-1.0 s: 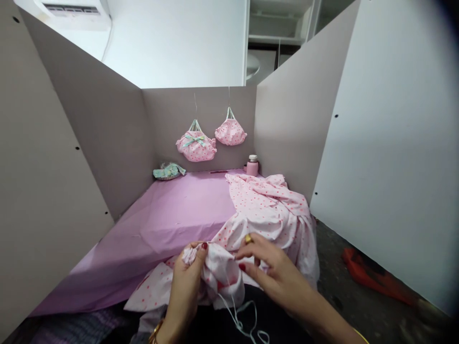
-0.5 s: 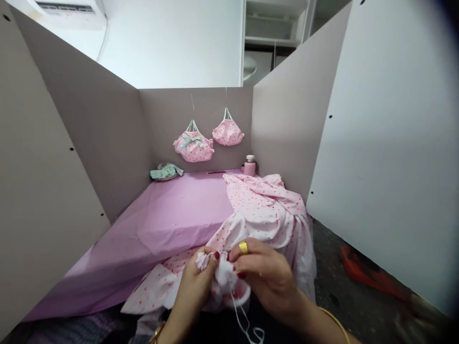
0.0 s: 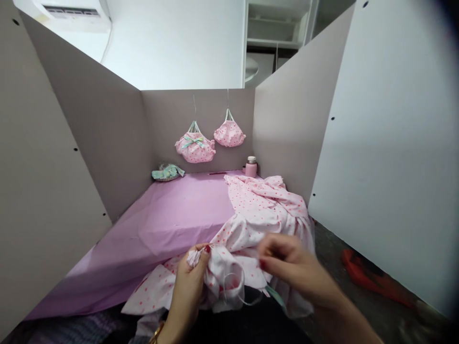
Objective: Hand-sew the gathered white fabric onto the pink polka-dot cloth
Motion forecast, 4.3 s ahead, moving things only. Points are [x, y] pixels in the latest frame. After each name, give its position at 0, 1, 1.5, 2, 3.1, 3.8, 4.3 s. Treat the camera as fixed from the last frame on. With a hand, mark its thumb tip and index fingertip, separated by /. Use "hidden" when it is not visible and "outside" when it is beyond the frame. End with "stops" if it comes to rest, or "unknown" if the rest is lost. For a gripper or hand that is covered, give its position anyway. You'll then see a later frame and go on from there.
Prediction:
gathered pale pink dotted fabric piece: [219, 274] [218, 274] [218, 274] [218, 274] [226, 280] stops
needle with white thread: [242, 285] hidden hidden [256, 311] [229, 255] stops
left hand: [211, 249]/[213, 251] [208, 247]/[209, 249] [206, 245]/[206, 245] [208, 247]/[209, 248] [219, 256]/[219, 258] [220, 257]/[221, 259] [218, 259]/[218, 263]

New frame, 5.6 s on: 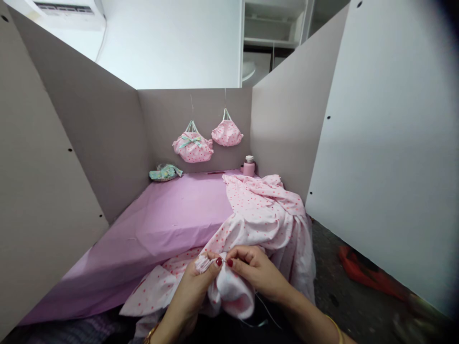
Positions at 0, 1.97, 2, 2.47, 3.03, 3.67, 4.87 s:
gathered pale pink dotted fabric piece: [229, 285] [221, 276] [221, 277] [224, 276] [222, 276] [218, 281] [229, 280]
needle with white thread: [226, 260] [278, 301] [263, 300] [252, 287] [243, 306] [220, 263] [230, 254]
left hand: [225, 260]/[222, 265] [209, 250]/[210, 250] [209, 250]/[210, 250] [212, 251]/[213, 254] [210, 250]/[212, 252] [214, 253]/[216, 254] [220, 258]/[222, 261]
right hand: [226, 260]/[225, 270] [279, 268]/[275, 270] [279, 268]/[275, 270] [249, 261]/[256, 273] [244, 265]/[243, 264] [222, 265]/[220, 267] [230, 253]/[234, 264]

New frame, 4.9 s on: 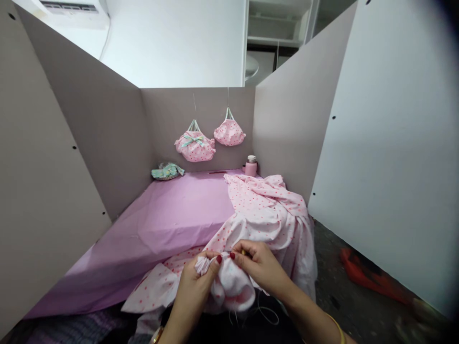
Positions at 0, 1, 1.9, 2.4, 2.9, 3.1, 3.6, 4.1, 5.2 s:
needle with white thread: [232, 254] [228, 256] stops
right hand: [231, 253]/[235, 264] [233, 261]/[222, 261] [233, 262]/[219, 253] [235, 264]/[220, 258] [234, 262]/[221, 259] [234, 263]/[222, 260] [231, 265]/[225, 270] [228, 256]/[225, 252] [233, 265]/[222, 267]

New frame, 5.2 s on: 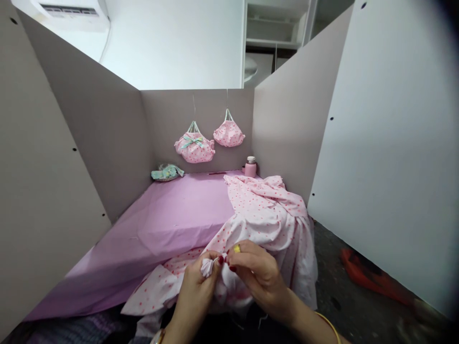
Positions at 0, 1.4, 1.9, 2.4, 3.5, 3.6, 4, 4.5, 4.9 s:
gathered pale pink dotted fabric piece: [227, 283] [223, 276] [221, 276] [225, 275] [229, 279] [229, 279] [230, 279] [230, 281] [231, 283]
needle with white thread: [227, 260] [307, 295] hidden hidden [229, 256] stops
left hand: [222, 258]/[226, 263] [212, 251]/[213, 253] [208, 249]/[209, 251] [213, 253]/[215, 254] [221, 259]/[221, 262] [221, 259]/[221, 262] [220, 259]/[221, 262] [222, 260]/[223, 261] [221, 260]/[220, 263]
right hand: [233, 266]/[223, 269] [338, 296]/[331, 320] unknown

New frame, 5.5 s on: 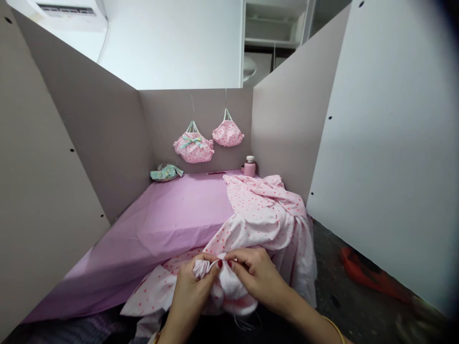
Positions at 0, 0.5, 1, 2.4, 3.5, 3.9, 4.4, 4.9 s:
gathered pale pink dotted fabric piece: [230, 284] [230, 284] [231, 286] [212, 269] [219, 279] [219, 279] [225, 276] [221, 273]
needle with white thread: [226, 260] [226, 260] [226, 262] [238, 299] [217, 261] [217, 257] [238, 262] [252, 303]
left hand: [222, 262]/[220, 266] [223, 260]/[222, 265] [223, 261]/[222, 267] [197, 247]/[196, 246] [213, 256]/[214, 257] [216, 259]/[219, 260] [214, 254]/[216, 256] [210, 250]/[210, 250]
right hand: [232, 264]/[217, 259] [233, 264]/[219, 261] [233, 266]/[220, 264] [254, 266]/[246, 259] [221, 265]/[221, 269] [222, 260]/[213, 252] [275, 255]/[267, 259] [247, 253]/[246, 254]

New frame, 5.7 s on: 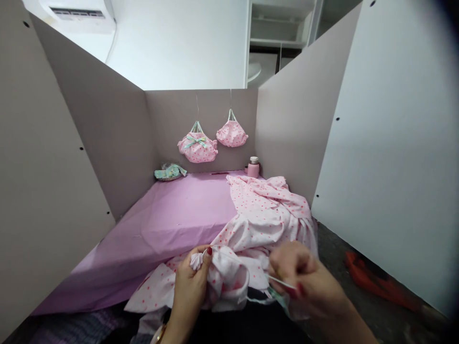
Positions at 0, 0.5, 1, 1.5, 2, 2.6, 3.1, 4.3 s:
gathered pale pink dotted fabric piece: [225, 274] [223, 274] [225, 273] [233, 281] stops
needle with white thread: [276, 281] [256, 269] [243, 261] [233, 255] [230, 255] stops
left hand: [212, 251]/[213, 253] [212, 249]/[212, 251] [214, 251]/[215, 252] [222, 259]/[222, 263] stops

